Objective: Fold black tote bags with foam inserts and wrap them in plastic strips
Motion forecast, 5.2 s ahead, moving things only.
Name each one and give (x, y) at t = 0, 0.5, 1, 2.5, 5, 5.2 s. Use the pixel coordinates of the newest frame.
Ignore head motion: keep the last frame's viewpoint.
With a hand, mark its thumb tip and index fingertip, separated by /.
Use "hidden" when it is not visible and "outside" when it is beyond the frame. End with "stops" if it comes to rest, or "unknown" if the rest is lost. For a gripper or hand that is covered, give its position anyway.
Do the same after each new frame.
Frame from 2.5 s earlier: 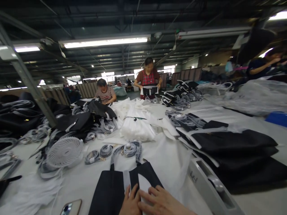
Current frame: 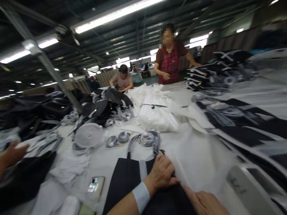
black tote bag: (143, 191) (130, 177) (136, 187) (162, 195) (134, 180) (135, 188)
white foam insert: (178, 173) hidden hidden outside hidden hidden
white foam insert: hidden hidden hidden hidden (190, 143) (173, 169)
left hand: (181, 185)/(171, 172) (182, 180)/(170, 168) (184, 191)/(181, 183) (188, 195)/(179, 202) (184, 184)/(187, 178) (183, 186)/(188, 186)

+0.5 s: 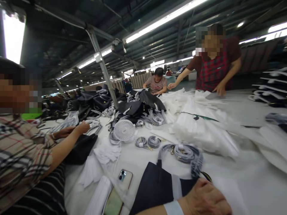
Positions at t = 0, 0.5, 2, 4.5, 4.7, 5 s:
black tote bag: (168, 194) (178, 212) outside (175, 201) (177, 213) outside
white foam insert: hidden hidden hidden (286, 198) outside (227, 212)
left hand: outside/(223, 212) outside outside outside outside outside/(225, 214)

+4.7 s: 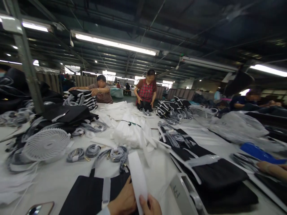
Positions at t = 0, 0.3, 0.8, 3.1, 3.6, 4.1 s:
black tote bag: (103, 197) outside outside hidden hidden (100, 201)
white foam insert: (138, 179) (134, 178) (99, 185) hidden hidden hidden
white foam strip: hidden (144, 168) (139, 162) stops
left hand: (143, 195)/(146, 196) (132, 193)/(134, 179) (101, 207)/(99, 198) unknown
right hand: (139, 195)/(136, 197) (138, 199)/(140, 208) (134, 209)/(131, 210) unknown

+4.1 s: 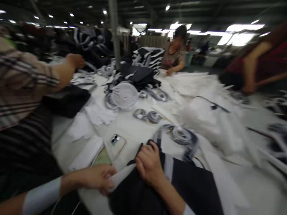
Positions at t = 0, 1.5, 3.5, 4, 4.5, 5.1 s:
black tote bag: (168, 191) (167, 175) hidden hidden (178, 180) (178, 186)
white foam insert: hidden (130, 177) hidden hidden (127, 160) hidden
right hand: (135, 159)/(136, 164) (142, 162)/(139, 168) unknown

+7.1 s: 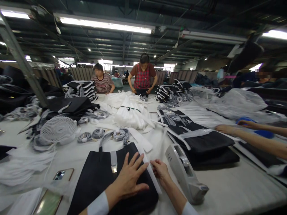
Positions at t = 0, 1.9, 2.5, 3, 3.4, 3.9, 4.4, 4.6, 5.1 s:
translucent plastic strip: (156, 162) (164, 145) (155, 151) (121, 170) (129, 171) (135, 156) (170, 150) (175, 155) (176, 156)
left hand: (147, 187)/(148, 163) (152, 185)/(151, 169) (151, 183)/(150, 167) (141, 172)/(145, 162) (111, 178)/(112, 176) (135, 170)/(135, 162) (151, 167)/(149, 156) (150, 165)/(149, 165) (148, 166)/(150, 164)
right hand: (150, 160)/(153, 162) (161, 140)/(166, 148) (158, 140)/(163, 149) (112, 174)/(121, 185) (107, 178)/(115, 188) (131, 153)/(140, 163) (184, 137)/(187, 145) (192, 143)/(197, 152) (193, 147)/(198, 154)

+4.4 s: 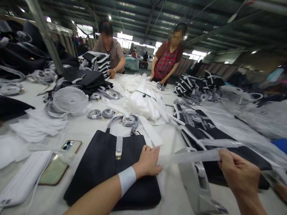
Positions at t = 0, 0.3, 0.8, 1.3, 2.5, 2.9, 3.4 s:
translucent plastic strip: (191, 157) (195, 164) (194, 165) (192, 162) (134, 165) (134, 165) (136, 163)
left hand: (161, 166)/(160, 153) (159, 163)/(156, 162) (157, 163)/(158, 161) (158, 161)/(160, 155) (118, 166)/(117, 171) (108, 168)/(107, 172) (107, 164)/(102, 172)
right hand: (220, 151)/(222, 161) (228, 161)/(232, 174) (226, 164)/(230, 175) unknown

